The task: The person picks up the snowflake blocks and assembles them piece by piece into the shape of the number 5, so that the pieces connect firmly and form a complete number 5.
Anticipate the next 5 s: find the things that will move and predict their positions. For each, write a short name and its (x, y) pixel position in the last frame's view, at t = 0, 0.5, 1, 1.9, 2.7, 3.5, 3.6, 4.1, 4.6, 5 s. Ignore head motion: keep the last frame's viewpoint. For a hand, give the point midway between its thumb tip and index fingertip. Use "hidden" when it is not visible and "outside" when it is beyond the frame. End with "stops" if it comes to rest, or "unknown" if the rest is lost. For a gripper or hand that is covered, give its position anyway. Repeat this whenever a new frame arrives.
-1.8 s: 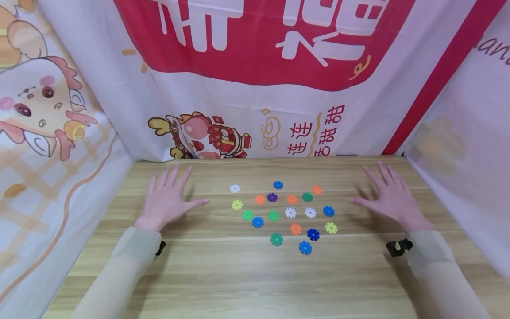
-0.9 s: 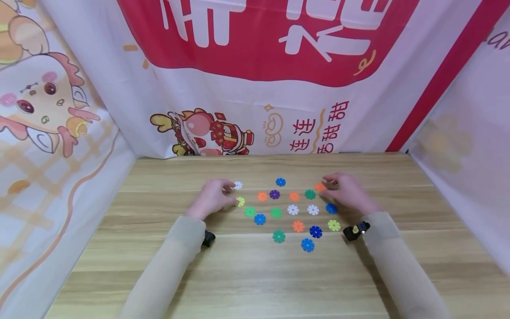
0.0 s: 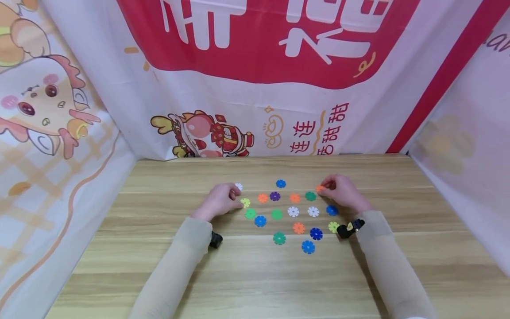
orange snowflake block: (320, 189) (317, 187) (313, 189) (296, 194) (288, 202) (287, 206) stops
yellow snowflake block: (245, 203) (246, 201) (247, 198) (271, 196) (278, 202) (278, 206) stops
left hand: (239, 199) (242, 201) (242, 198) (265, 197) (272, 203) (273, 206) stops
right hand: (316, 188) (313, 185) (310, 188) (293, 190) (285, 197) (283, 201) (283, 202) (281, 205) stops

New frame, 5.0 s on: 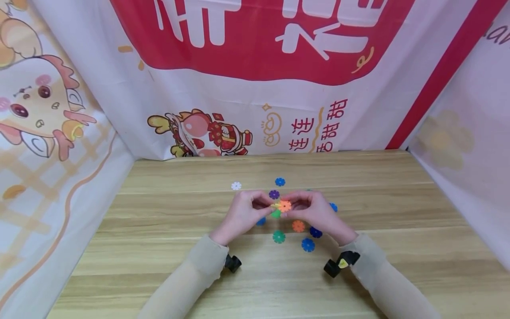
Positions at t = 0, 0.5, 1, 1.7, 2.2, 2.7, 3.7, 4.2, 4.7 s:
orange snowflake block: (285, 206) (295, 202) (296, 204) (294, 206) stops
white snowflake block: (236, 186) (236, 186) (236, 186) (237, 187) (238, 188) (238, 189) (262, 201) (270, 205) (273, 209)
left hand: (271, 206) (241, 183) (234, 179) (234, 187) (235, 189) (235, 189) (257, 197) (265, 202) (268, 204)
right hand: (278, 206) (288, 202) (290, 204) (288, 206) stops

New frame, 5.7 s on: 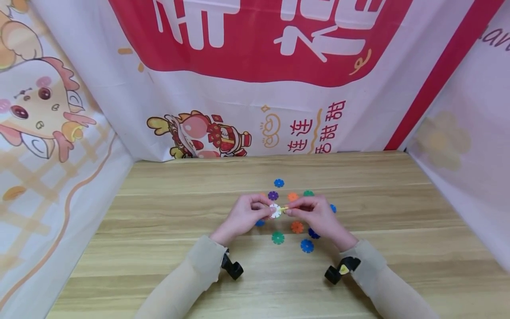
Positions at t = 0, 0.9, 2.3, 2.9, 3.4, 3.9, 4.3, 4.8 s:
light green snowflake block: (249, 214) (249, 214) (248, 213) (254, 209) (262, 207) (269, 209) stops
left hand: (270, 208) (255, 193) (247, 213) (250, 209) (256, 207) (263, 209) (266, 210) (267, 212)

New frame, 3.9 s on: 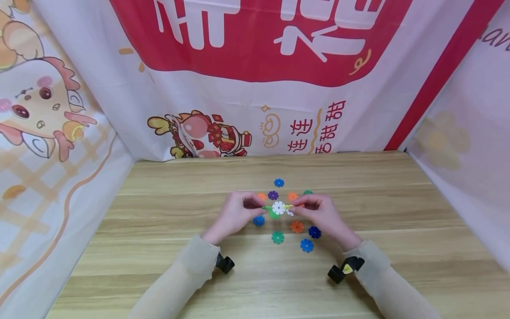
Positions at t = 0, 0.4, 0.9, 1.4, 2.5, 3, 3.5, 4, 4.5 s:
right hand: (287, 207) (285, 205) (281, 209) (279, 211) (283, 207) (286, 209) (284, 206) (278, 214) (284, 210)

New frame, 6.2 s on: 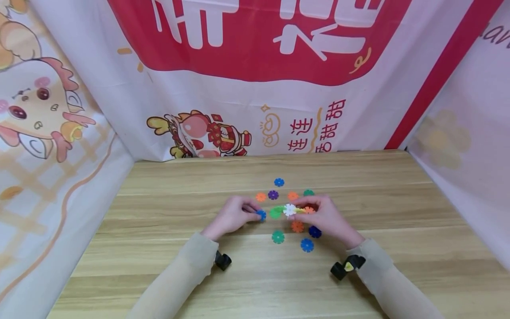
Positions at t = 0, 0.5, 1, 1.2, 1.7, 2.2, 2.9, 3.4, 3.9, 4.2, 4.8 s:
blue snowflake block: (261, 214) (265, 209) (269, 207) (269, 207) (268, 205) (272, 207) (274, 207) (274, 208) (272, 206) (270, 205) (266, 203)
left hand: (258, 214) (262, 206) (264, 203) (264, 203) (263, 200) (265, 203) (268, 202) (268, 202) (266, 200) (265, 199) (261, 198)

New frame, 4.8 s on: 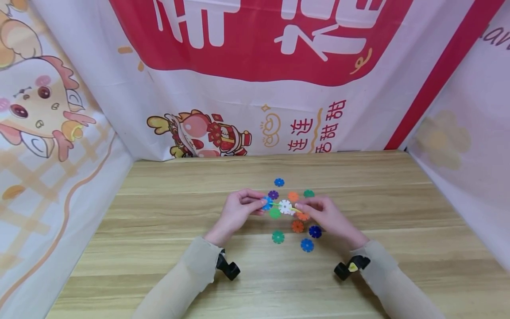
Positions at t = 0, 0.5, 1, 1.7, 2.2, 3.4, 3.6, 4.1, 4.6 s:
orange snowflake block: (303, 214) (302, 220) (302, 215) (300, 212) (303, 224) (303, 229) stops
yellow snowflake block: (294, 210) (294, 213) (293, 211) (292, 211) (295, 218) (297, 223) (298, 223) (299, 224) (302, 220)
white snowflake block: (285, 206) (285, 209) (285, 209) (282, 207) (286, 213) (289, 218) (290, 217) (291, 216) (295, 212)
light green snowflake block: (276, 204) (276, 206) (275, 206) (273, 205) (278, 210) (282, 211) (284, 209) (286, 208) (290, 204)
blue snowflake block: (267, 203) (267, 205) (266, 205) (265, 204) (269, 206) (274, 204) (276, 202) (279, 201) (284, 197)
left hand: (261, 198) (262, 199) (261, 200) (259, 198) (263, 201) (270, 197) (271, 196) (269, 192) (259, 195)

